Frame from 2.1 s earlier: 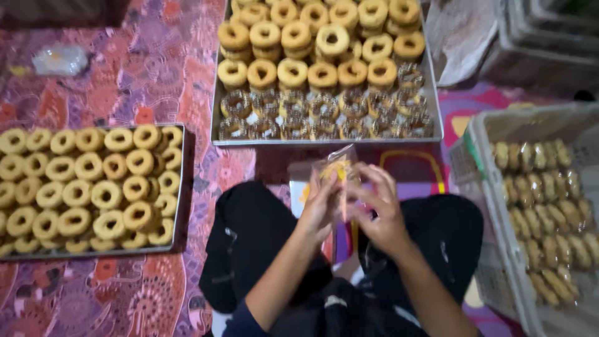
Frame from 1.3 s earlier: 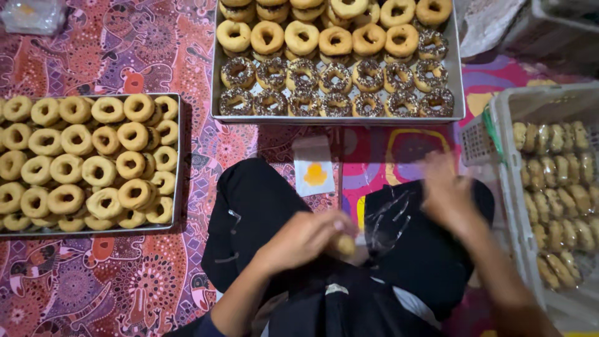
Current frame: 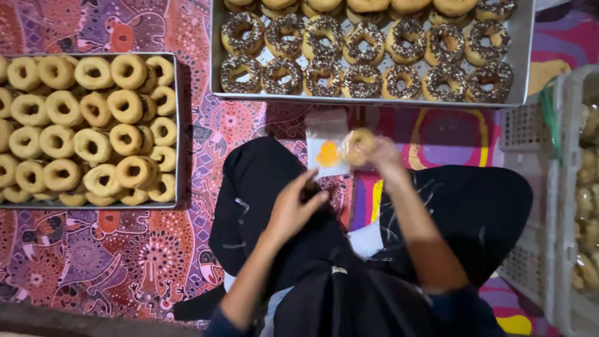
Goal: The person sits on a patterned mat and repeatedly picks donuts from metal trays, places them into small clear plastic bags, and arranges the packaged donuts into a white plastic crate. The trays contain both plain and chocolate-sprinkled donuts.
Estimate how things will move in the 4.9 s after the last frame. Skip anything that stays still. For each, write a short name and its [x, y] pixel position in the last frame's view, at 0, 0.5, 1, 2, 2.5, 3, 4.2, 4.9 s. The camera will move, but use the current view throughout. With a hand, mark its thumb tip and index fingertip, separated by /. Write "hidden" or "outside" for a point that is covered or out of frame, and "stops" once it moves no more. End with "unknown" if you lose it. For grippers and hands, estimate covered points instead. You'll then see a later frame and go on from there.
chocolate-sprinkled donut: [358, 147] [395, 131] stops
chocolate-sprinkled donut: [453, 5] [453, 5] [453, 5] [404, 156] [396, 167] [382, 154] [350, 253] [273, 199]
clear bag with yellow logo: [358, 147] [395, 131] stops
clear bag with yellow logo: [327, 145] [330, 154] [329, 144] [377, 102] [391, 143] [382, 155] [352, 251] [273, 199]
left hand: [319, 195]/[311, 173] [318, 157]/[312, 121] [308, 152]/[313, 142] [349, 92]/[374, 87] [399, 143]/[391, 105] [376, 156]/[358, 128] [348, 252]/[359, 244] [259, 216]/[257, 215]
right hand: [360, 153]/[364, 148] [318, 136]/[321, 128] [333, 189]/[328, 160] [431, 162]/[409, 141] [425, 173]/[409, 149] [398, 175]/[402, 162] [359, 247]/[336, 211] [294, 197]/[295, 196]

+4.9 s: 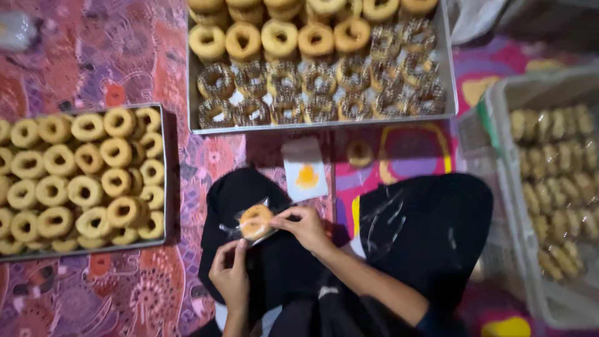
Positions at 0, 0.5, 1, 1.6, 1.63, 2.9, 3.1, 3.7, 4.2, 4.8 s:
chocolate-sprinkled donut: [256, 223] [354, 153] [368, 149] stops
chocolate-sprinkled donut: [352, 34] [352, 34] [352, 34] [352, 34] [352, 34] [357, 200] [350, 190] [356, 227] [314, 254] [313, 236]
clear bag with yellow logo: [256, 223] [354, 153] [368, 149] stops
clear bag with yellow logo: [305, 169] [305, 169] [306, 173] [277, 176] [268, 182] [351, 179] [347, 181] [359, 228] [314, 257] [311, 233]
left hand: [242, 241]/[241, 240] [300, 199]/[290, 179] [291, 172]/[288, 155] [258, 177]/[268, 169] [252, 176]/[266, 167] [353, 178]/[339, 137] [353, 180]/[347, 158] [342, 207]/[357, 203] [304, 230]/[325, 232] [287, 212]/[296, 214]
right hand: [276, 219]/[277, 218] [354, 153]/[365, 146] [297, 158]/[294, 152] [304, 213]/[295, 202] [305, 217]/[296, 208] [385, 193]/[362, 181] [361, 210]/[371, 172] [381, 209]/[372, 193] [428, 214]/[430, 185] [318, 211]/[310, 212]

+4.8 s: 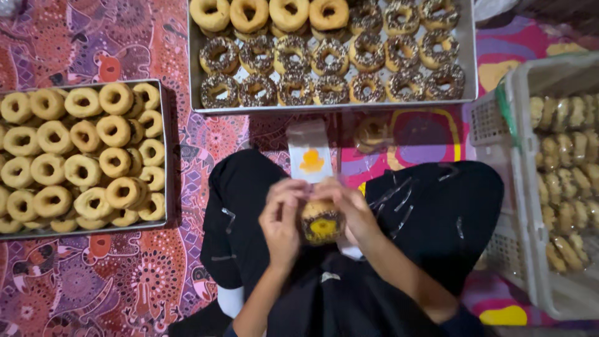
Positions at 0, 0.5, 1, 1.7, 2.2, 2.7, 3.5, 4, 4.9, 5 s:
chocolate-sprinkled donut: [320, 222] [262, 213] [370, 129] outside outside outside hidden hidden hidden hidden
clear bag with yellow logo: [320, 219] [262, 212] [370, 129] outside outside outside hidden hidden hidden hidden
clear bag with yellow logo: [310, 153] [310, 153] [310, 153] [310, 153] [310, 153] [310, 153] [315, 153] [316, 162] [284, 152] [287, 148]
left hand: [294, 197]/[303, 199] [253, 229]/[252, 224] [355, 135]/[351, 132] [362, 196]/[367, 179] [329, 194]/[332, 177] [324, 190]/[326, 177] [307, 166]/[293, 148] [300, 161]/[294, 142] [260, 139]/[277, 132] [264, 135]/[282, 127]
right hand: [325, 196]/[316, 197] [282, 209]/[281, 204] [376, 131]/[378, 139] outside [596, 243]/outside [557, 263]/[571, 262] [321, 187]/[333, 147] [297, 153]/[300, 150] [335, 26]/[336, 14] [342, 28]/[343, 19]

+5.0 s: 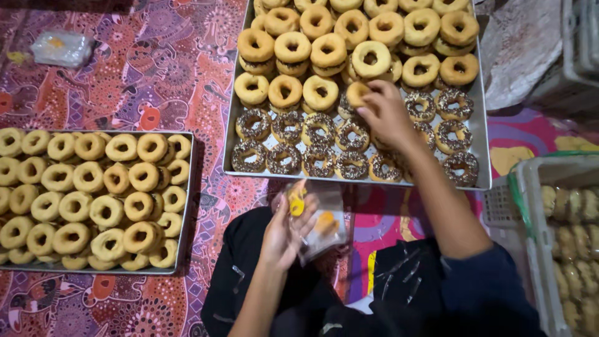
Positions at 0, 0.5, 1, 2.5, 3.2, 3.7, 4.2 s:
chocolate-sprinkled donut: [359, 95] [379, 245] [373, 232] [312, 312] [284, 248] [328, 227] [372, 206]
clear bag with yellow logo: [299, 211] [363, 207] [370, 224] [310, 303] [284, 247] [328, 227] [372, 206]
left hand: [282, 201]/[299, 194] [366, 215]/[361, 183] [378, 244]/[380, 228] [280, 289]/[290, 285] [274, 249]/[270, 230] [314, 217]/[311, 178] [320, 213]/[301, 182]
right hand: [362, 115]/[363, 107] [401, 246]/[380, 229] [395, 274]/[421, 246] [316, 285]/[309, 289] [295, 244]/[298, 232] [336, 188]/[346, 188] [317, 196]/[313, 194]

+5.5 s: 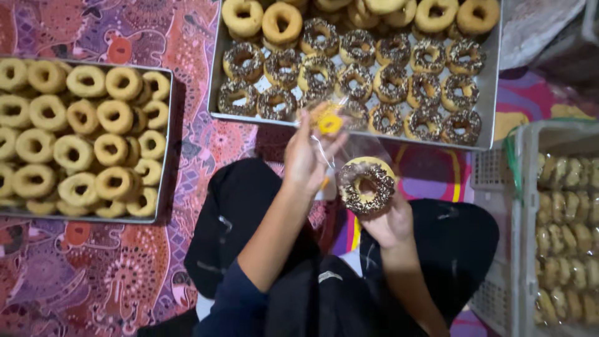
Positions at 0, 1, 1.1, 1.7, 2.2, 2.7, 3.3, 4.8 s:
chocolate-sprinkled donut: [366, 185] [350, 244] [353, 254] [336, 326] [312, 287] [260, 216] [365, 164] [368, 163]
clear bag with yellow logo: [335, 134] [351, 242] [356, 250] [342, 327] [313, 283] [258, 215] [365, 165] [368, 163]
clear bag with yellow logo: hidden [316, 177] [316, 177] [316, 177] [316, 177] [316, 177] [316, 177] [253, 180]
left hand: [304, 119]/[325, 114] [354, 242]/[346, 207] [345, 240]/[348, 222] [326, 308]/[336, 307] [282, 255]/[293, 246] [242, 234]/[243, 233] [303, 192]/[294, 171] [218, 168]/[240, 156]
right hand: [398, 184]/[371, 166] [370, 225]/[367, 222] [374, 231]/[373, 225] [392, 281]/[392, 229] [313, 269]/[303, 259] [281, 220]/[283, 222] [367, 167]/[380, 165] [288, 55]/[286, 47]

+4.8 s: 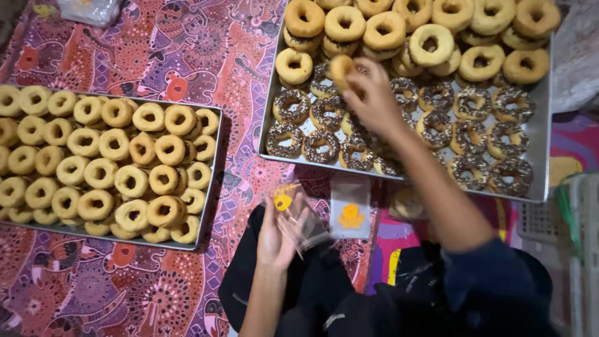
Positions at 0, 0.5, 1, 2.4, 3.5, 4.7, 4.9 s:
chocolate-sprinkled donut: [343, 71] [400, 253] [404, 235] outside [301, 256] [415, 211] [415, 211]
clear bag with yellow logo: [296, 213] [385, 202] [407, 237] outside [299, 252] [415, 211] [415, 211]
clear bag with yellow logo: [351, 208] [351, 208] [351, 208] [351, 208] [351, 208] [351, 222] [349, 226]
left hand: [265, 199]/[287, 189] [370, 202]/[383, 180] [406, 239]/[394, 212] [389, 336]/[400, 331] [283, 273]/[283, 271] [339, 222]/[332, 201] [337, 213]/[315, 191]
right hand: [347, 97]/[345, 88] [423, 244]/[402, 223] [423, 282]/[456, 254] [443, 304]/[446, 298] [320, 257]/[318, 255] [333, 205]/[336, 204] [345, 212]/[345, 207]

